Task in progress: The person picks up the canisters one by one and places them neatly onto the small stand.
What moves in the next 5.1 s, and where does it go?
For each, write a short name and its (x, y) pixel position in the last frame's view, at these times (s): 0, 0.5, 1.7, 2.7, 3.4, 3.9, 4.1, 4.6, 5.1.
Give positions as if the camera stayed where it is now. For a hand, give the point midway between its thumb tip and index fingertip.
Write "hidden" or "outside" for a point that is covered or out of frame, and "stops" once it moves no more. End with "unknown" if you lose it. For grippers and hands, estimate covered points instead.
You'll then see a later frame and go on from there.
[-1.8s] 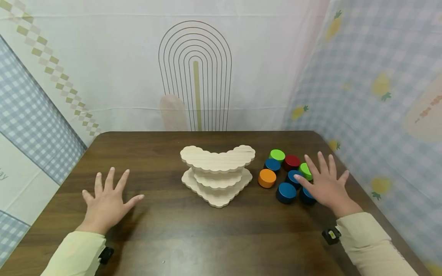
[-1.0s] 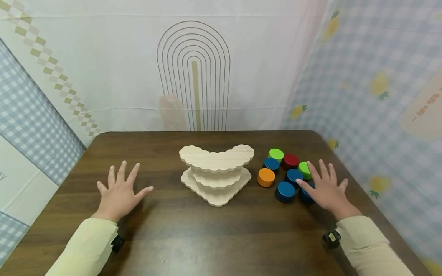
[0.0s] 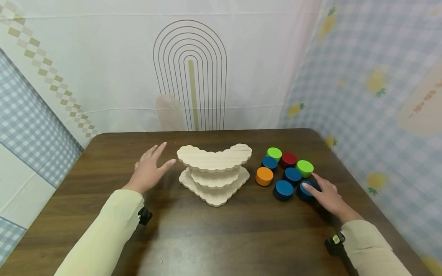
blue round canister: (307, 191) (307, 191) (307, 191) (304, 179) (273, 161) (244, 150) (236, 147) (215, 142) (199, 145)
left hand: (172, 150) (179, 149) (182, 151) stops
right hand: (309, 179) (307, 183) (304, 189) (300, 176) (270, 159) (241, 149) (232, 146) (212, 141) (196, 145)

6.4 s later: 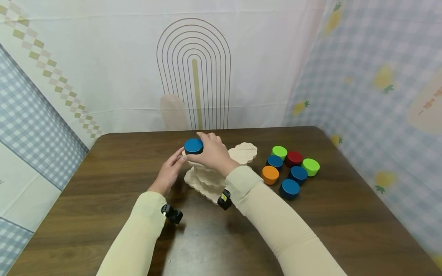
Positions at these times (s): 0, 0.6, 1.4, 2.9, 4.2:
right hand: (193, 144) (213, 149) (252, 160) (288, 177) (287, 185)

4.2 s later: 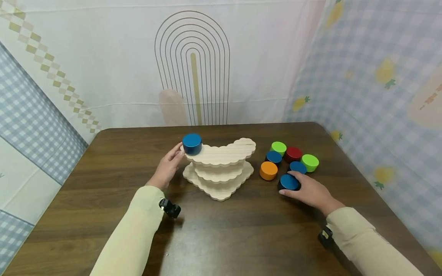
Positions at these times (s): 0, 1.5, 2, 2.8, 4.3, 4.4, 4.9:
blue round canister: (288, 184) (277, 169) (259, 156) (227, 148) (210, 151) stops
right hand: (286, 181) (275, 169) (256, 155) (224, 150) (214, 151) (218, 152) (240, 153)

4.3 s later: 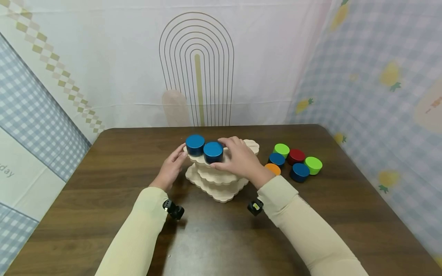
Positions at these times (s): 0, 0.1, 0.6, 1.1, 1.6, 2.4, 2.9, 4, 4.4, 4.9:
blue round canister: (300, 172) (300, 172) (300, 172) (300, 172) (300, 172) (300, 172) (300, 172) (296, 173) (296, 171) (289, 164)
right hand: (216, 152) (220, 153) (243, 155) (262, 157) (281, 159) (297, 163) (297, 165) (294, 172) (294, 171) (288, 163)

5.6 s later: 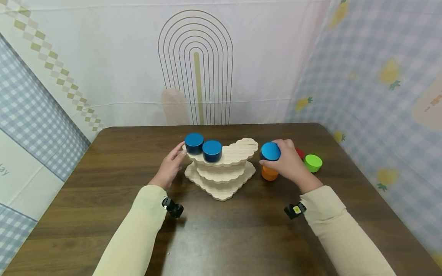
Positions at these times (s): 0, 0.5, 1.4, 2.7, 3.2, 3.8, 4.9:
blue round canister: (271, 153) (251, 150) (234, 149) stops
right hand: (268, 151) (248, 150) (233, 151) (255, 152) (280, 155) (300, 157) (311, 161)

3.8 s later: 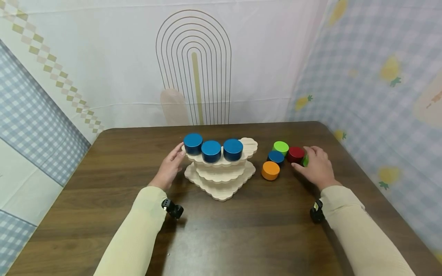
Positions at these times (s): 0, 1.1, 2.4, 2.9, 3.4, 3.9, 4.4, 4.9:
lime green round canister: (307, 161) (312, 161) (311, 152) (301, 148) (282, 144) (268, 140) (256, 139) (250, 139)
right hand: (300, 156) (311, 160) (310, 152) (300, 146) (281, 143) (267, 139) (255, 140) (250, 141)

